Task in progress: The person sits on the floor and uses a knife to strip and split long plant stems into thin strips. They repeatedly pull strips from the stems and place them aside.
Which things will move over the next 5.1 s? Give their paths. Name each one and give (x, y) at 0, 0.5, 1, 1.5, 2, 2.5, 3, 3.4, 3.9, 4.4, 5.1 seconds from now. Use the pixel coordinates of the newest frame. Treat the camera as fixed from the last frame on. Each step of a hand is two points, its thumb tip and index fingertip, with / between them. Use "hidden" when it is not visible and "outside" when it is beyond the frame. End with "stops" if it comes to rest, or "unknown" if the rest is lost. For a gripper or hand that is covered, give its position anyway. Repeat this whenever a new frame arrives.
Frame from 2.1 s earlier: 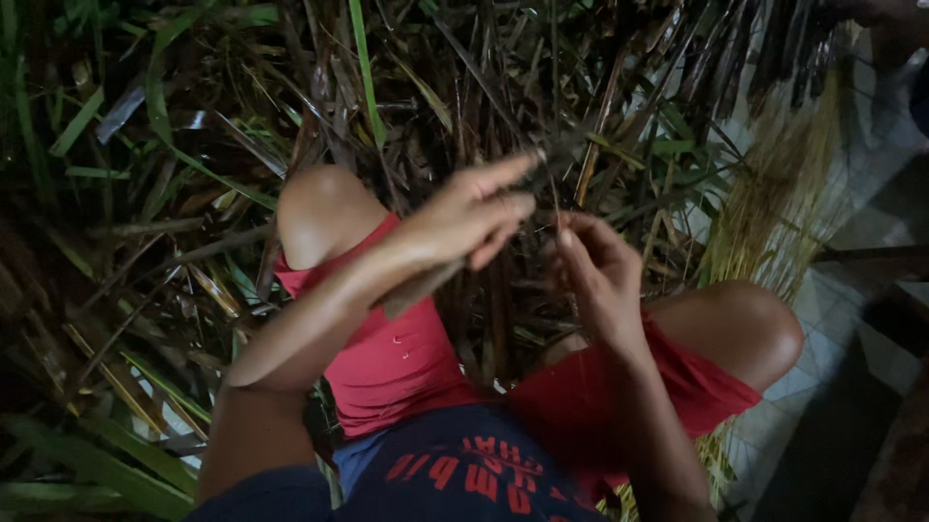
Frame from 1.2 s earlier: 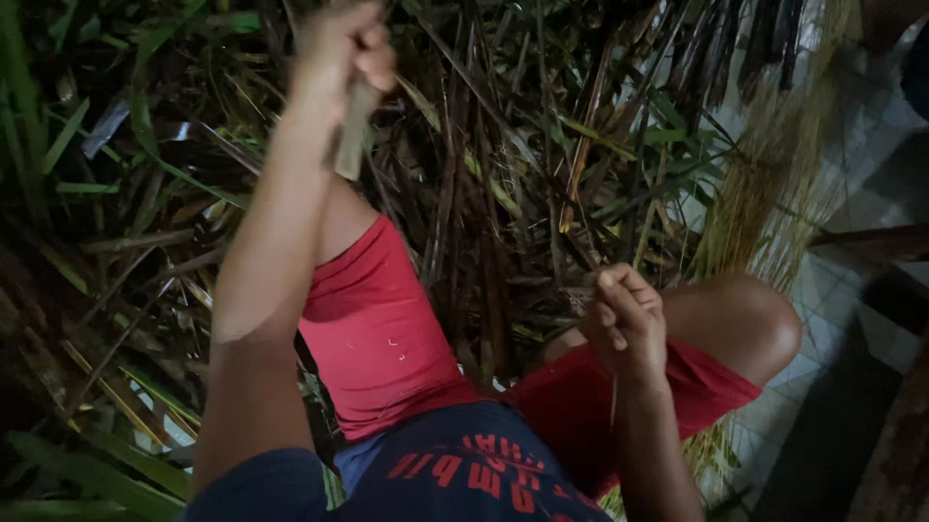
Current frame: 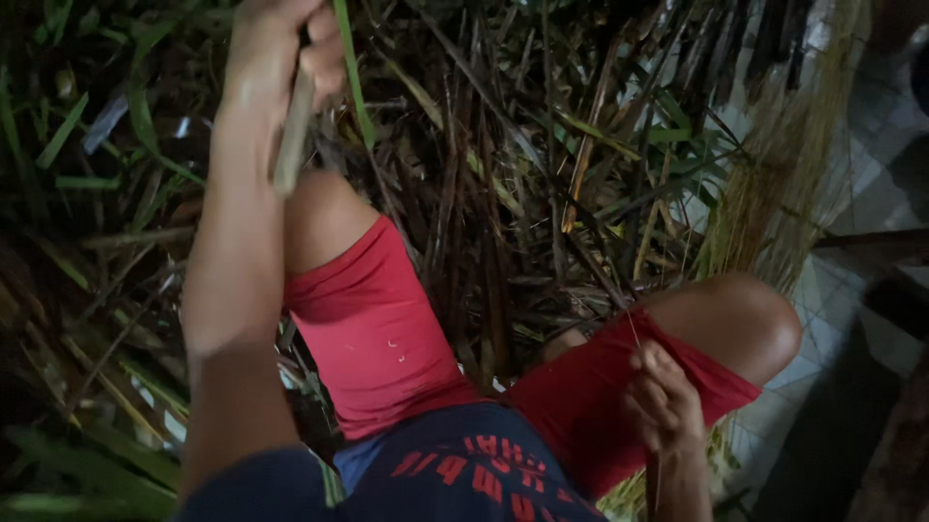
knife with wooden handle: (305, 80) (526, 300) (271, 53) (535, 296) (660, 259) (665, 281) (474, 192) (519, 244) (501, 255) (458, 197) (418, 133)
thin yellow leaf midrib: (617, 297) (598, 272) (589, 246) (660, 210) (832, 122) (772, 201) (643, 256) (600, 291) (588, 309) (590, 308) (610, 319)
left hand: outside (570, 302)/(598, 258) outside (584, 296)/(648, 236) (641, 282)/(720, 199) (699, 254)/(748, 210) (494, 150)/(517, 112) (550, 229)/(551, 183) (532, 250)/(533, 213) (487, 135)/(497, 139) (482, 160)/(496, 141)
right hand: (648, 364)/(636, 368) (605, 277)/(609, 289) (678, 415)/(676, 424) (896, 199)/(847, 201) outside (783, 222)/(779, 235) outside (589, 220)/(580, 197) (563, 228)/(559, 234) (572, 246)/(571, 261) (589, 254)/(586, 267)

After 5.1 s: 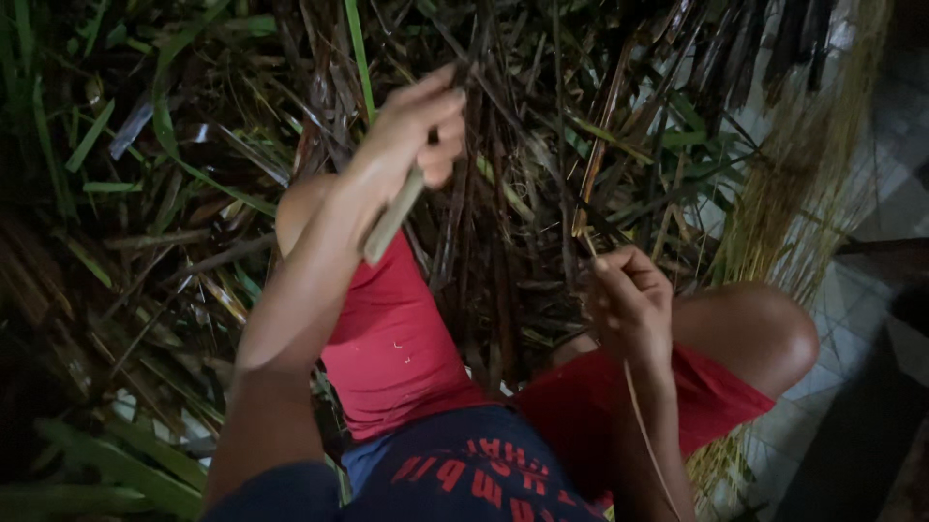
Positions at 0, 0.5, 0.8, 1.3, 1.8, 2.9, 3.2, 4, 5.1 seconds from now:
knife with wooden handle: (431, 145) (421, 176) (536, 281) (498, 280) (550, 271) (452, 186) (455, 202) (426, 200) (432, 203)
thin yellow leaf midrib: (618, 334) (617, 338) (609, 337) (626, 329) (624, 342) (747, 359) hidden hidden hidden
long brown palm leaf with midrib: hidden hidden hidden hidden hidden hidden hidden (650, 150) (694, 91)
left hand: (494, 172)/(508, 154) (465, 122)/(485, 90) (561, 277)/(580, 237) (546, 250)/(569, 233) (565, 275)/(582, 250) (495, 134)/(516, 119) (488, 157)/(500, 148) (443, 154)/(453, 151) (446, 161)/(460, 154)
right hand: (598, 268)/(595, 280) (599, 276)/(606, 292) (588, 266)/(592, 271) (608, 262)/(607, 262) (603, 276)/(598, 280) (751, 354)/(746, 337) (797, 362)/(767, 342) (613, 180)/(625, 188) (682, 205)/(663, 209)

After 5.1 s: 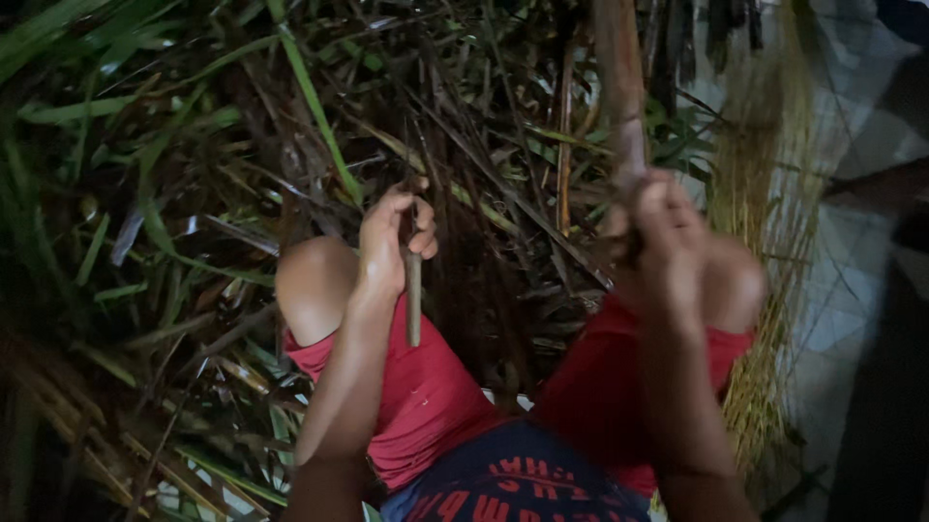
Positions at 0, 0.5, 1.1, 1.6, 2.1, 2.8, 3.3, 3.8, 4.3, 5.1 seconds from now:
knife with wooden handle: (412, 239) (451, 261) (485, 288) (511, 282) (458, 261) (503, 318) (388, 190) (374, 171) (443, 218) (398, 167)
long brown palm leaf with midrib: (621, 87) (500, 130) (497, 164) (508, 178) (510, 199) (493, 195) (498, 217) (500, 230) (534, 223) (495, 218)
left hand: (416, 198)/(428, 188) (472, 217)/(472, 201) (519, 270)/(519, 246) (519, 294)/(535, 268) (488, 242)/(502, 224) (528, 307)/(526, 310) (408, 150)/(409, 114) (384, 100)/(399, 128) (460, 177)/(465, 148) (409, 122)/(388, 101)
right hand: (639, 192)/(623, 199) (537, 240)/(523, 243) (537, 247)/(525, 259) (561, 269)/(558, 280) (553, 287)/(546, 308) (554, 292)/(542, 301) (583, 347)/(580, 365) (595, 333)/(540, 333) (527, 217)/(518, 219) (458, 184)/(457, 166)

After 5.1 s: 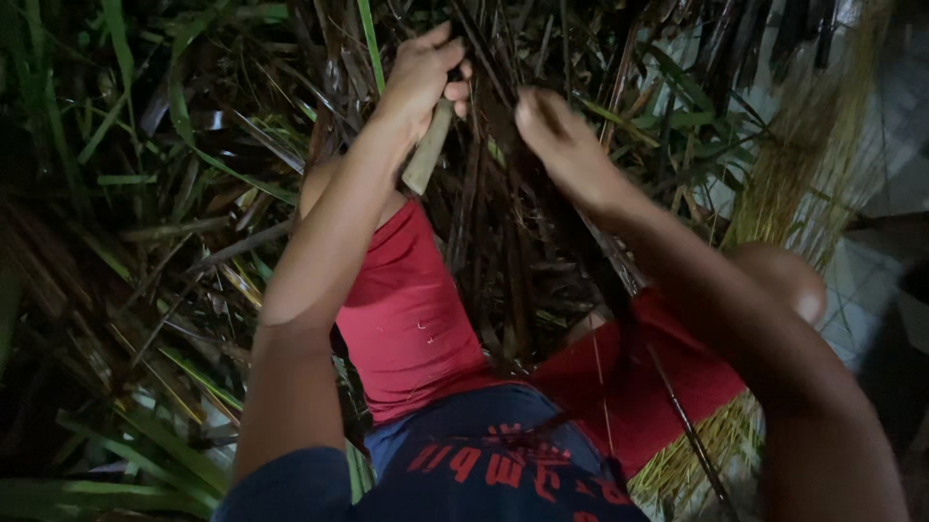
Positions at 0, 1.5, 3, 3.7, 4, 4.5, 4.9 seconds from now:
knife with wooden handle: (447, 99) (386, 116) (563, 235) (568, 291) (554, 269) (444, 42) (559, 298)
long brown palm leaf with midrib: (544, 167) (566, 188) (578, 187) (599, 169) (585, 157) (590, 213) (579, 164)
left hand: (472, 48)/(450, 24) (399, 58)/(404, 25) (568, 235)/(584, 210) (608, 277)/(615, 233) (595, 259)/(615, 244) (475, 33)/(488, 39) (600, 304)/(602, 267)
right hand: (522, 117)/(513, 107) (680, 127)/(684, 148) (601, 264)/(587, 265) (625, 266)/(618, 259) (623, 292)/(624, 273) (640, 378)/(630, 361) (617, 307)/(604, 301)

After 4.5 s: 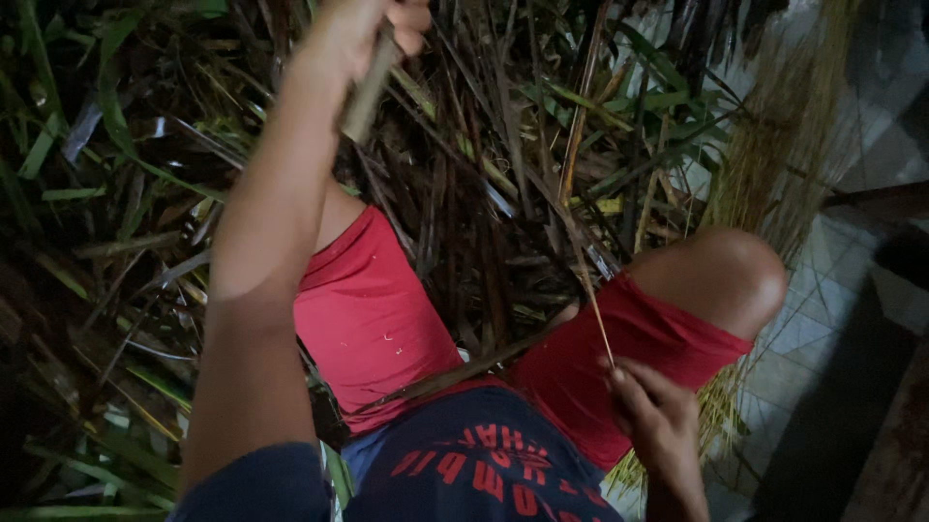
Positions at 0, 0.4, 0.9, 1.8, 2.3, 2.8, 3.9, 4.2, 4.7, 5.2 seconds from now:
knife with wooden handle: (389, 36) (527, 304) (448, 157) (472, 246) (383, 64) (491, 298) (456, 186) (463, 245) (456, 231) (437, 197)
long brown palm leaf with midrib: (559, 210) (546, 160) (549, 212) (534, 197) (531, 209) (553, 179) (530, 225) (530, 221) (546, 242) (561, 260)
left hand: (422, 25)/(436, 32) (567, 311)/(572, 268) (514, 116)/(500, 134) (523, 210)/(542, 195) (428, 4)/(406, 19) (487, 293)/(567, 258) (493, 156)/(516, 135) (498, 220)/(513, 164) (489, 205)/(505, 172) (462, 147)/(480, 153)
right hand: (614, 379)/(605, 362) (589, 308)/(576, 302) (617, 406)/(599, 403) (605, 377)/(606, 356) (630, 435)/(630, 415) (594, 356)/(598, 338) (545, 296)/(529, 292) (536, 245)/(536, 228) (561, 309)/(561, 299) (586, 320)/(589, 313)

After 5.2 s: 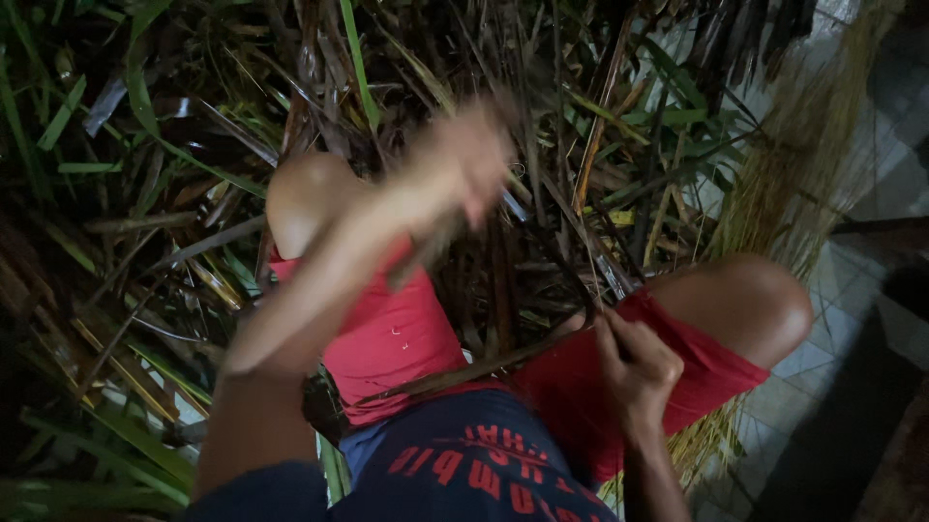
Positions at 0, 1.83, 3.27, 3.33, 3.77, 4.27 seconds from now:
knife with wooden handle: (464, 196) (248, 7) (332, 94) (308, 81) (217, 91) (580, 196)
long brown palm leaf with midrib: (581, 268) (648, 334) (567, 169) (558, 151) (756, 115) (557, 68)
left hand: (494, 148)/(512, 155) outside (363, 27)/outside (338, 7)/outside outside/(199, 16) (611, 163)/(601, 110)
right hand: (602, 330)/(605, 324) (679, 440)/(674, 433) (734, 353)/(719, 344) (760, 334)/(742, 323) (800, 172)/(809, 150) (632, 125)/(616, 108)

